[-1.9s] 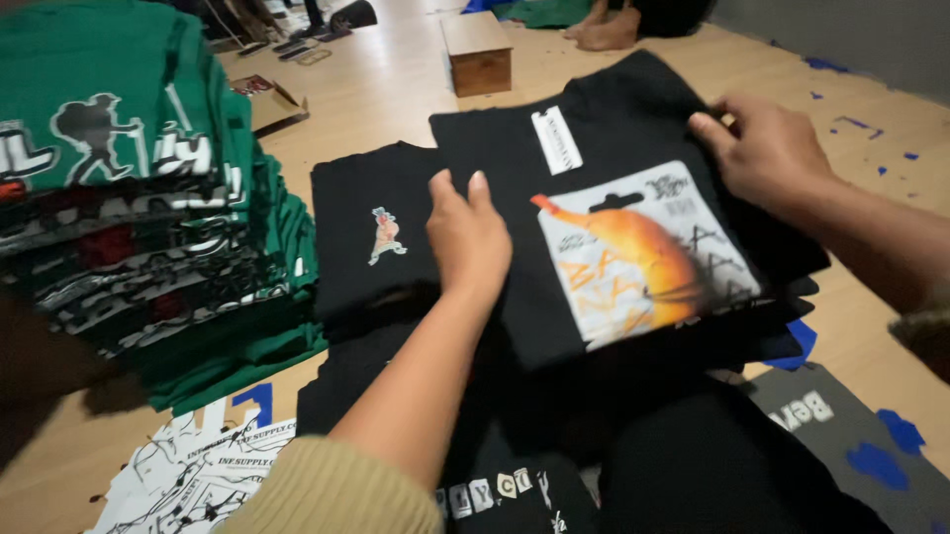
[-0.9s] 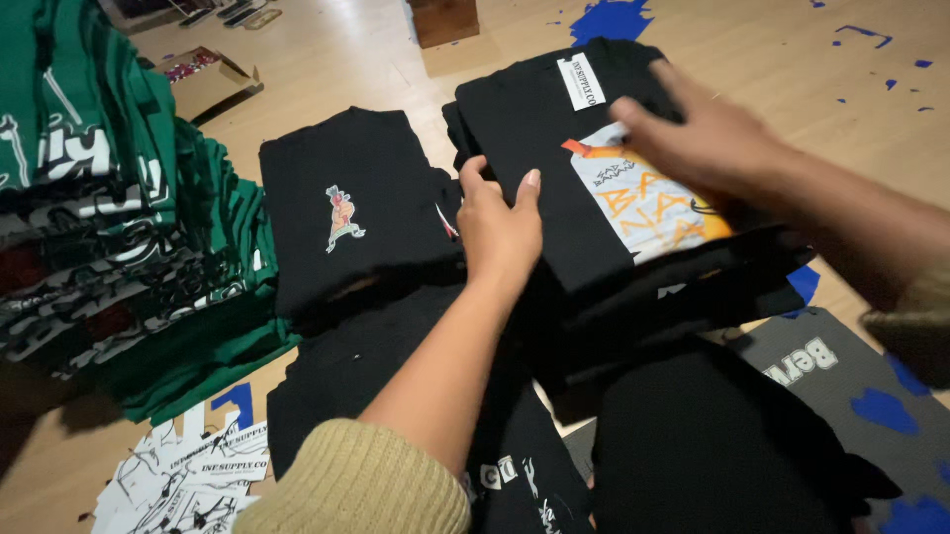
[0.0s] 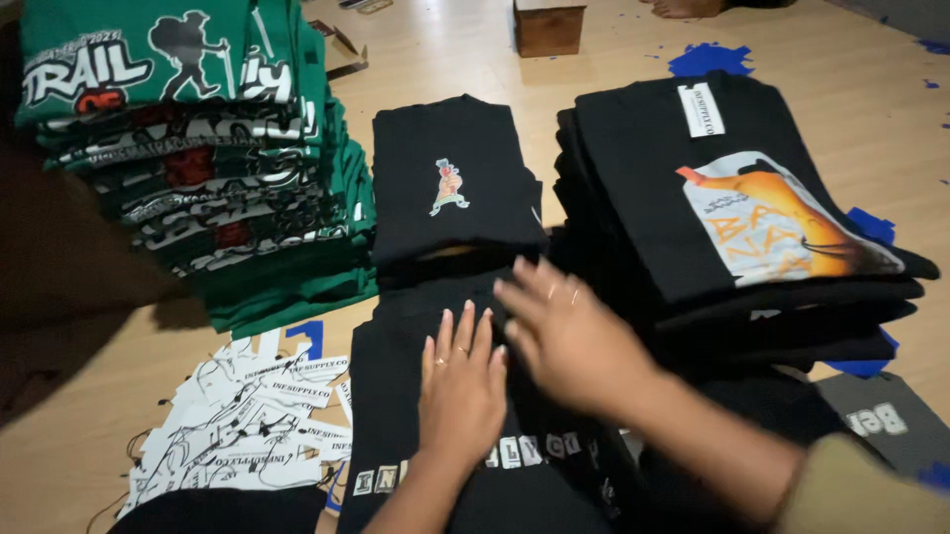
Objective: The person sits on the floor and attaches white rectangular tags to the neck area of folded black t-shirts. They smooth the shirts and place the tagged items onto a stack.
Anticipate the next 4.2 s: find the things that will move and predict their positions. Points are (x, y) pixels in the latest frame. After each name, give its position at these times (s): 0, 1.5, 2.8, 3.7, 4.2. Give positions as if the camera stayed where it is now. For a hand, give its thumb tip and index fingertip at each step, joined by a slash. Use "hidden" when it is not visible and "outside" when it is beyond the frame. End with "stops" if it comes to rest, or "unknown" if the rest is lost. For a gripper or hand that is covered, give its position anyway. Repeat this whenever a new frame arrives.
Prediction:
black t-shirt with banana print: (727, 193) (757, 151) (704, 126) stops
stack of folded black t-shirts: (712, 297) (733, 242) (698, 211) stops
left hand: (501, 353)/(488, 313) (698, 138)/(643, 163) (448, 370)/(433, 325) (450, 384)/(409, 330) (463, 390)/(420, 332)
right hand: (513, 329)/(498, 288) (691, 255)/(688, 258) (454, 364)/(465, 316) (479, 392)/(483, 324) (482, 386)/(501, 313)

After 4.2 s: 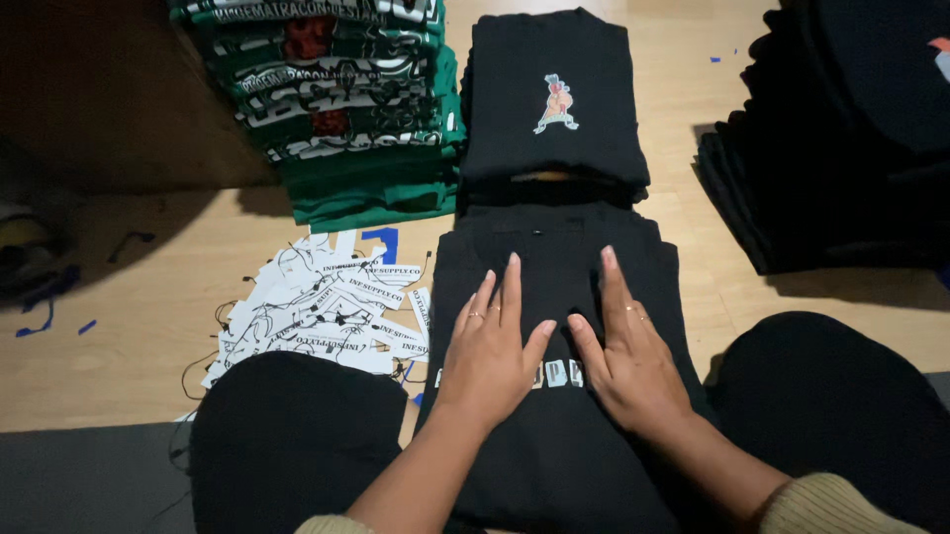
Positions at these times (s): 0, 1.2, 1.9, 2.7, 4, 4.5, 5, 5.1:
white rectangular hang tag: (420, 311) (420, 311) (425, 283) (428, 285) (557, 336) (453, 312) (433, 274) (429, 267)
left hand: (550, 325)/(513, 258) (383, 325)/(379, 310) (393, 298)/(396, 306) (412, 321)/(408, 316) (589, 313)/(593, 312) (459, 285)/(461, 288) (457, 285)/(440, 257) (522, 290)/(516, 256)
right hand: (574, 324)/(606, 251) (565, 324)/(562, 279) (565, 322)/(562, 276) (566, 319)/(564, 274) (592, 288)/(565, 316) (592, 298)/(586, 312) (578, 279)/(576, 287) (562, 269)/(563, 277)

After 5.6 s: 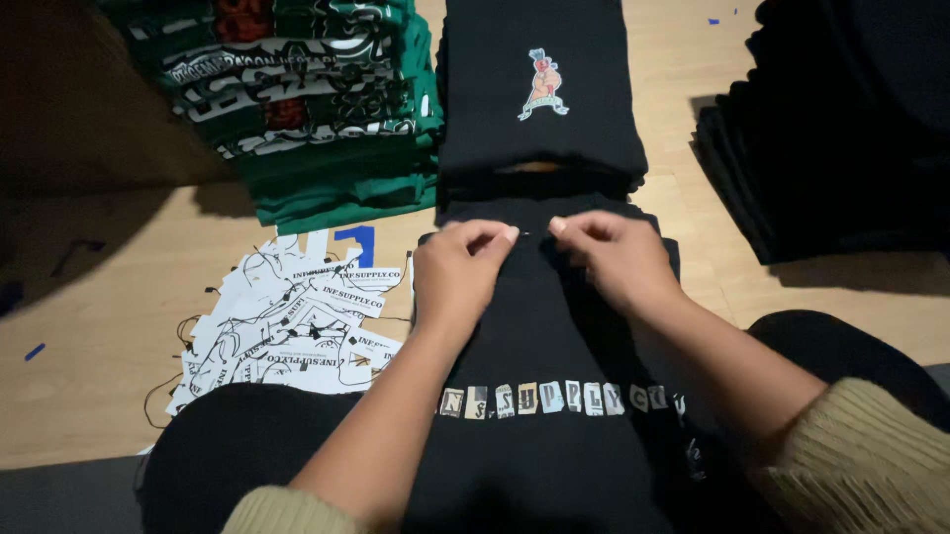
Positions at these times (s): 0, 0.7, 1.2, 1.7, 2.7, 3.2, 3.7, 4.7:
white rectangular hang tag: (411, 276) (411, 292) hidden hidden (411, 337) (412, 288) (412, 295) (409, 315)
left hand: (510, 237)/(508, 235) (503, 235)/(504, 236) (497, 228)/(500, 232) (508, 232)/(509, 230) (536, 232)/(541, 231) (523, 230)/(523, 231) (520, 233)/(527, 223) (520, 236)/(521, 237)
right hand: (556, 225)/(556, 231) (533, 231)/(541, 226) (535, 233)/(543, 227) (534, 230)/(542, 225) (551, 227)/(551, 224) (547, 237)/(546, 228) (540, 236)/(541, 229) (535, 234)/(537, 228)

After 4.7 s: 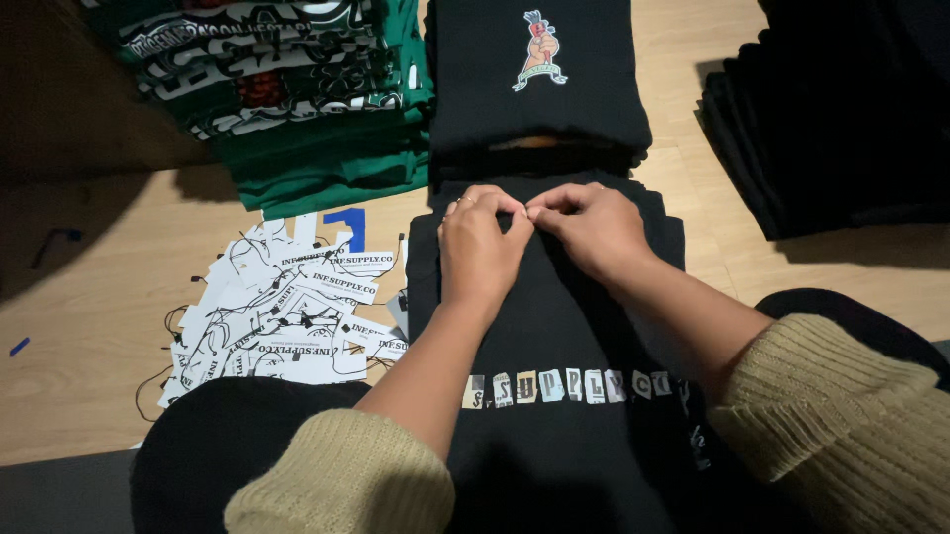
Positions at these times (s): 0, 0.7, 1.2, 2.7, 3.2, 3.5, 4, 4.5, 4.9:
white rectangular hang tag: (401, 303) (415, 250) (508, 268) (506, 258) (513, 264) (512, 263) (530, 270) stops
left hand: (517, 217)/(518, 218) (515, 215)/(517, 218) (490, 236)/(483, 227) (499, 242)/(486, 247) (508, 240)/(495, 251) (509, 241)/(492, 251) (502, 244)/(483, 232) (512, 279)/(512, 236) (517, 283)/(522, 237)
right hand: (532, 215)/(534, 208) (622, 189)/(611, 185) (563, 265)/(561, 259) (505, 301)/(530, 272) (530, 288)/(556, 284) (519, 290)/(547, 293) (557, 294)/(564, 245) (547, 294)/(543, 249) (544, 296)/(543, 267)

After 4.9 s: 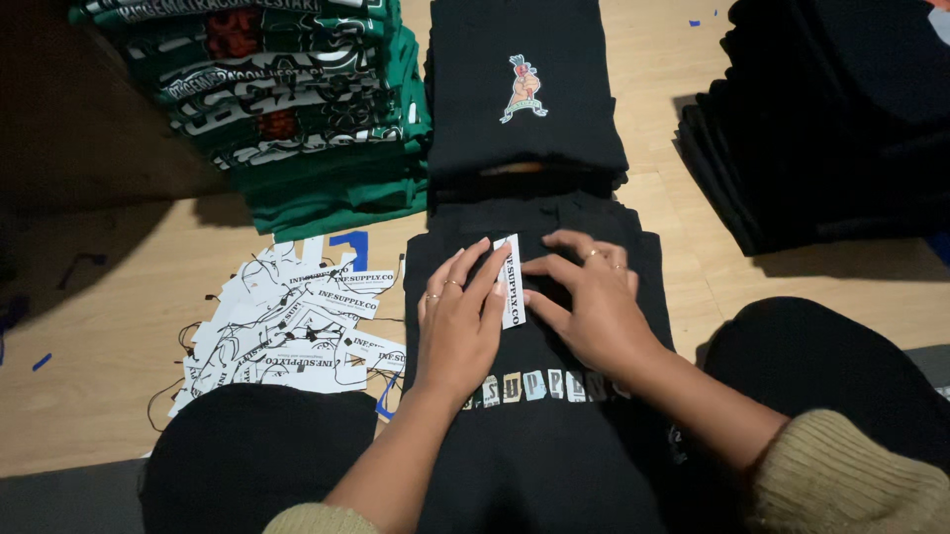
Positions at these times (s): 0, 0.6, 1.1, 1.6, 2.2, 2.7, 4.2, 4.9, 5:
left hand: (498, 288)/(504, 248) (520, 288)/(504, 245) (499, 316)/(454, 283) (433, 328)/(391, 315) (458, 324)/(421, 280) (535, 316)/(513, 265) (517, 310)/(514, 268) stops
right hand: (525, 302)/(525, 276) (529, 291)/(570, 234) (604, 317)/(618, 278) (613, 315)/(647, 325) (638, 318)/(659, 277) (547, 311)/(535, 260) (518, 294)/(534, 289) (520, 287)/(534, 295) (523, 286)/(539, 296)

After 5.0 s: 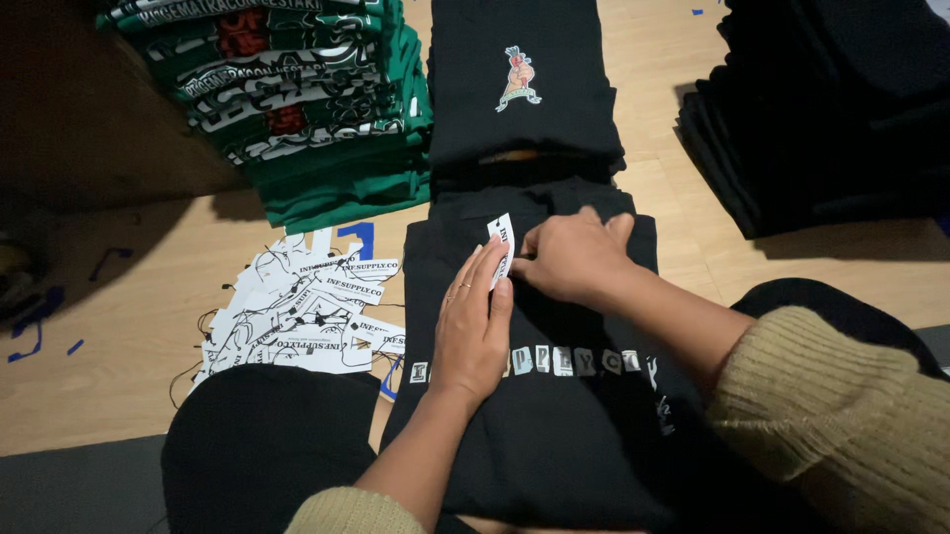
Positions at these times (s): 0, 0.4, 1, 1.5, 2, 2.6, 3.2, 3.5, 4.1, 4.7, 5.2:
black t-shirt with cut-out lettering: (522, 360) (522, 360) (522, 360) (528, 359) (524, 362) (547, 346) (566, 342) (566, 350) (546, 337) (552, 338) (562, 327)
white rectangular hang tag: (500, 251) (503, 255) (485, 268) stops
left hand: (505, 284)/(504, 246) (509, 289)/(507, 248) (511, 279)/(453, 224) (418, 301)/(388, 295) (425, 300)/(404, 301) (446, 287)/(416, 279) (463, 295)/(433, 308) (459, 262)/(438, 286) (458, 270)/(435, 273) (438, 290)/(433, 305) (460, 282)/(445, 275)
right hand: (513, 263)/(530, 274) (557, 250)/(551, 232) (557, 261)/(587, 229) (610, 268)/(639, 250) (601, 273)/(621, 256) (651, 242)/(664, 234) (637, 268)/(671, 287) (628, 271)/(655, 262) (619, 268)/(658, 254) (659, 280)/(661, 291) (670, 271)/(675, 267)

